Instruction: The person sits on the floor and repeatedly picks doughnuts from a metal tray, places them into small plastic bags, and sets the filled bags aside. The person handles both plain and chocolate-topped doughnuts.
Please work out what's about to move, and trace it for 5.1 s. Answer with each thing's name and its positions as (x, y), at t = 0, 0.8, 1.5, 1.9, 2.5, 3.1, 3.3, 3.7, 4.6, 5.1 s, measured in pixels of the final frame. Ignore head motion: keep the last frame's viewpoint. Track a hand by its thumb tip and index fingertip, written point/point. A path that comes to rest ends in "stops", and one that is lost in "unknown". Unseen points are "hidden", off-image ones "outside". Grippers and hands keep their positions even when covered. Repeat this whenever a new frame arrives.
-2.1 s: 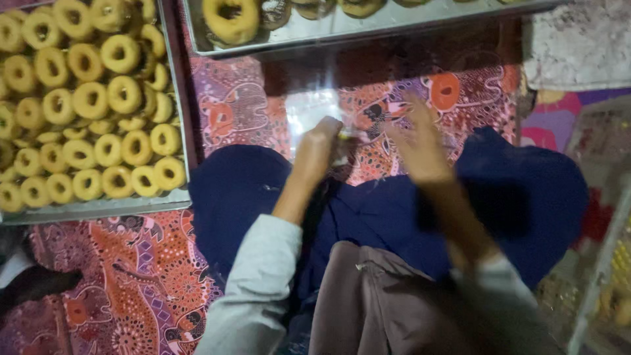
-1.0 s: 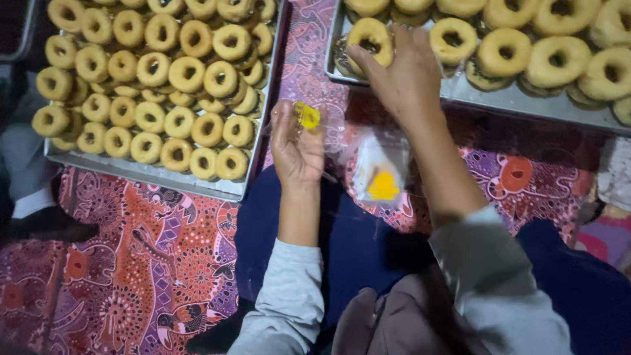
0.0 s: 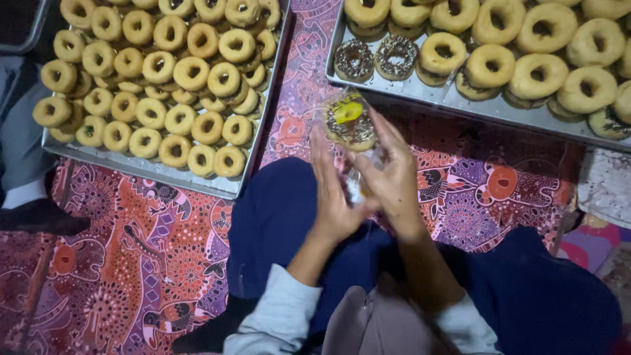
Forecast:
chocolate sprinkle doughnut: (351, 123) (292, 197) (298, 210) (297, 179) (418, 154) (454, 168) stops
chocolate sprinkle doughnut: (443, 52) (443, 52) (443, 52) (443, 52) (443, 52) (443, 52) (443, 52) (443, 52) (366, 136) (323, 203)
clear plastic bag with yellow logo: (348, 118) (294, 194) (298, 207) (296, 178) (416, 153) (454, 168) stops
clear plastic bag with yellow logo: (374, 156) (374, 156) (374, 156) (374, 156) (374, 156) (416, 137) (434, 139) (376, 127) (373, 137) (323, 203)
left hand: (377, 184)/(340, 132) (291, 180)/(296, 173) (272, 189)/(273, 176) (271, 187)/(278, 190) (392, 157)/(385, 153) (403, 133)/(398, 115) (399, 124)/(397, 111) (356, 117)/(342, 100) (329, 140)/(357, 110) (305, 187)/(310, 179)
right hand: (354, 153)/(368, 114) (301, 192)/(289, 173) (314, 194)/(301, 183) (319, 170)/(307, 166) (418, 158)/(426, 140) (413, 131)/(413, 122) (423, 151)/(428, 130) (393, 156)/(391, 135) (369, 170)/(393, 126) (335, 199)/(335, 188)

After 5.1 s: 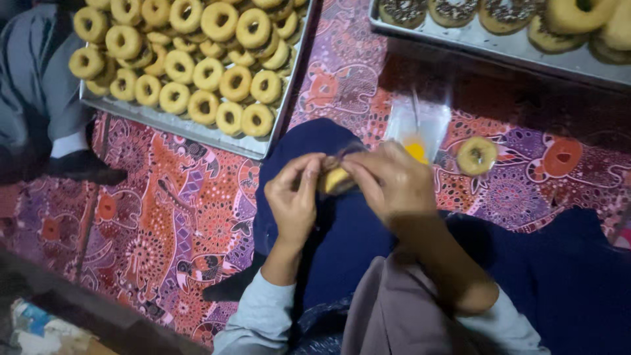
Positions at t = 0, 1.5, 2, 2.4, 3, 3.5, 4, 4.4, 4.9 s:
chocolate sprinkle doughnut: (337, 178) (321, 142) (469, 147) (477, 151) (492, 159) stops
chocolate sprinkle doughnut: (582, 10) (582, 10) (582, 10) (582, 10) (582, 10) (582, 10) (503, 121) (422, 91) (379, 144)
clear plastic bag with yellow logo: (337, 175) (319, 140) (468, 146) (476, 151) (492, 159) stops
clear plastic bag with yellow logo: (417, 133) (417, 133) (417, 133) (419, 129) (460, 124) (447, 105) (403, 91) (424, 82) (362, 163)
left hand: (319, 161)/(325, 153) (298, 158)/(305, 165) (423, 129)/(421, 120) (421, 135)/(425, 124) (438, 99)/(438, 73) (424, 73)/(417, 62) (363, 72)/(390, 71) (417, 96)/(427, 75) (345, 170)/(351, 159)
right hand: (350, 174)/(350, 163) (356, 150)/(350, 153) (473, 137)/(481, 127) (472, 120)/(498, 106) (468, 130)/(485, 105) (470, 117)/(475, 98) (488, 126)/(527, 77) (428, 123)/(451, 76) (367, 171)/(364, 158)

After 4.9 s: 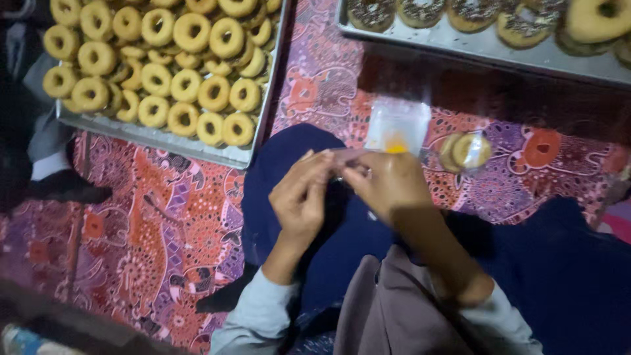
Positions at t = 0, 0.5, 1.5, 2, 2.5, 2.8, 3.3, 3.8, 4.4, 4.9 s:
chocolate sprinkle doughnut: (454, 153) (454, 153) (454, 153) (454, 153) (475, 150) (481, 149) outside hidden hidden hidden
chocolate sprinkle doughnut: (471, 150) (471, 150) (471, 150) (471, 150) (471, 146) (471, 143) outside hidden hidden hidden
chocolate sprinkle doughnut: (360, 140) (322, 191) (329, 154) (334, 165) (490, 136) (472, 134) outside hidden hidden hidden
clear plastic bag with yellow logo: (454, 153) (454, 153) (454, 153) (454, 153) (475, 150) (481, 149) outside hidden hidden hidden
clear plastic bag with yellow logo: (471, 150) (471, 150) (471, 150) (471, 150) (471, 146) (471, 143) outside hidden hidden hidden
clear plastic bag with yellow logo: (343, 161) (322, 189) (329, 150) (330, 162) (487, 136) (472, 134) outside hidden hidden hidden
clear plastic bag with yellow logo: (397, 128) (397, 128) (397, 128) (397, 128) (397, 128) (397, 128) (423, 127) (449, 139) (542, 135) (522, 62)
left hand: (326, 168)/(332, 157) (311, 168)/(315, 159) (300, 160)/(310, 156) (304, 160)/(306, 176) (464, 130)/(451, 125) (450, 138)/(438, 140) (429, 120)/(420, 114) (453, 130)/(459, 116) (512, 125)/(512, 82) (494, 36)/(477, 14)
right hand: (350, 168)/(347, 155) (318, 176)/(307, 157) (356, 149)/(344, 152) (354, 159)/(356, 164) (496, 136)/(503, 129) (473, 136)/(485, 129) outside outside (545, 157)/(552, 134) (527, 90)/(515, 75)

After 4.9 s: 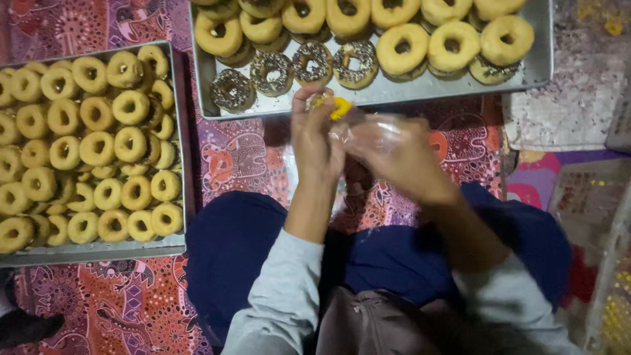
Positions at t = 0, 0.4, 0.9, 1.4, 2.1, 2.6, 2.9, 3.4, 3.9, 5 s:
chocolate sprinkle doughnut: (402, 48) (418, 70) (323, 111) (244, 228) (235, 256) (249, 245) (261, 227) (379, 168) hidden (365, 187)
chocolate sprinkle doughnut: (355, 64) (355, 64) (355, 64) (355, 64) (355, 64) (355, 64) (355, 64) (355, 64) (355, 64) (371, 77)
clear plastic bag with yellow logo: (345, 116) (301, 94) (319, 107) (234, 231) (228, 249) (242, 243) (260, 228) (379, 167) hidden (365, 187)
clear plastic bag with yellow logo: hidden (298, 185) (298, 185) (298, 185) (298, 185) (298, 185) (298, 185) (324, 164) (332, 156) (269, 117)
left hand: (327, 97)/(311, 83) (266, 91)/(289, 85) (337, 134)/(324, 106) (264, 245)/(262, 237) (208, 253)/(211, 239) (210, 243)/(222, 242) (238, 231)/(238, 243) (327, 161)/(326, 157) (327, 140)/(325, 131) (231, 109)/(252, 100)
right hand: (370, 129)/(360, 119) (389, 100)/(429, 42) (329, 142)/(342, 100) (278, 226)/(271, 209) (249, 211)/(248, 199) (257, 220)/(250, 221) (280, 219)/(282, 218) (374, 151)/(381, 138) (348, 157)/(345, 138) (360, 105)/(390, 67)

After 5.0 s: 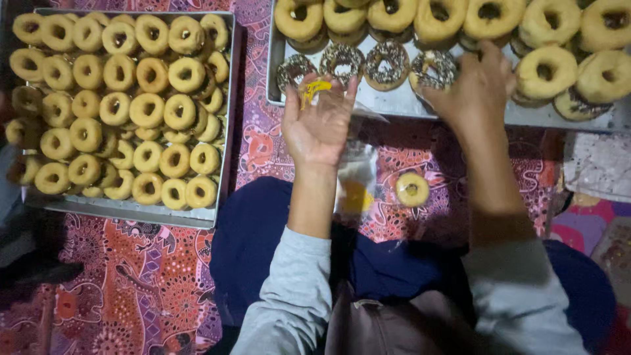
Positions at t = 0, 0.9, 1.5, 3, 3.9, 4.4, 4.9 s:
chocolate sprinkle doughnut: (434, 72) (321, 186) (291, 225) (427, 167) hidden hidden (383, 199)
chocolate sprinkle doughnut: (386, 65) (386, 65) (386, 65) (386, 65) (386, 65) (364, 178) (286, 159)
clear plastic bag with yellow logo: (326, 101) (313, 184) (284, 226) (425, 167) hidden hidden (383, 199)
clear plastic bag with yellow logo: (355, 182) (355, 182) (355, 182) (366, 157) (319, 160) (285, 135) (288, 152)
left hand: (286, 88)/(309, 81) (311, 199)/(312, 192) (268, 216)/(272, 207) (366, 155)/(366, 151) (301, 142)/(283, 125) (248, 138)/(271, 119) (325, 217)/(298, 173)
right hand: (417, 100)/(457, 63) (324, 197)/(322, 173) (295, 215)/(280, 197) (436, 152)/(450, 137) (350, 162)/(353, 150) (363, 191)/(368, 151) (310, 177)/(306, 137)

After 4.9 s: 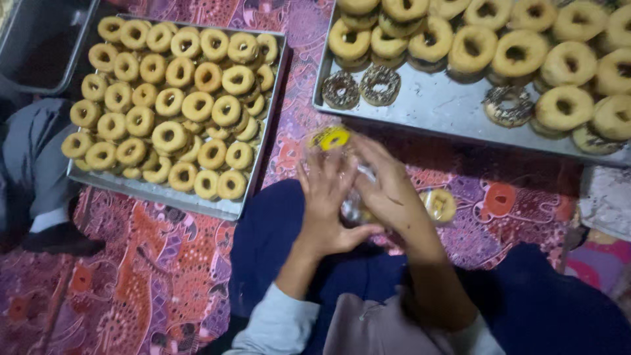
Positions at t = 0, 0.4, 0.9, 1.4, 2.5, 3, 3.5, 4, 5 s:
chocolate sprinkle doughnut: (442, 206) (442, 206) (442, 206) (442, 206) hidden (477, 197) hidden hidden hidden
chocolate sprinkle doughnut: (431, 205) (431, 205) (431, 205) (431, 205) hidden (483, 192) hidden hidden hidden
chocolate sprinkle doughnut: (332, 146) (309, 226) (309, 217) (323, 215) (456, 185) (453, 180) hidden hidden hidden
clear plastic bag with yellow logo: (442, 206) (442, 206) (442, 206) (442, 206) hidden (477, 197) hidden hidden hidden
clear plastic bag with yellow logo: (431, 205) (431, 205) (431, 205) (431, 205) hidden (483, 192) hidden hidden hidden
clear plastic bag with yellow logo: (332, 141) (305, 214) (307, 207) (321, 211) (455, 186) (463, 182) hidden hidden hidden
clear plastic bag with yellow logo: (370, 179) (370, 179) (370, 179) (370, 179) (370, 179) (370, 179) (424, 169) (506, 197) (338, 134)
left hand: (361, 205)/(341, 161) (288, 201)/(296, 194) (289, 202)/(291, 193) (303, 193)/(308, 190) (435, 183)/(427, 184) (442, 192)/(450, 185) (400, 164)/(399, 157) (436, 191)/(447, 183) (317, 126)/(322, 123)
right hand: (350, 167)/(351, 129) (310, 220)/(305, 213) (348, 172)/(345, 158) (334, 191)/(325, 187) (466, 181)/(470, 177) (462, 192)/(474, 176) (565, 293)/(586, 287) (472, 192)/(482, 176) (411, 99)/(432, 74)

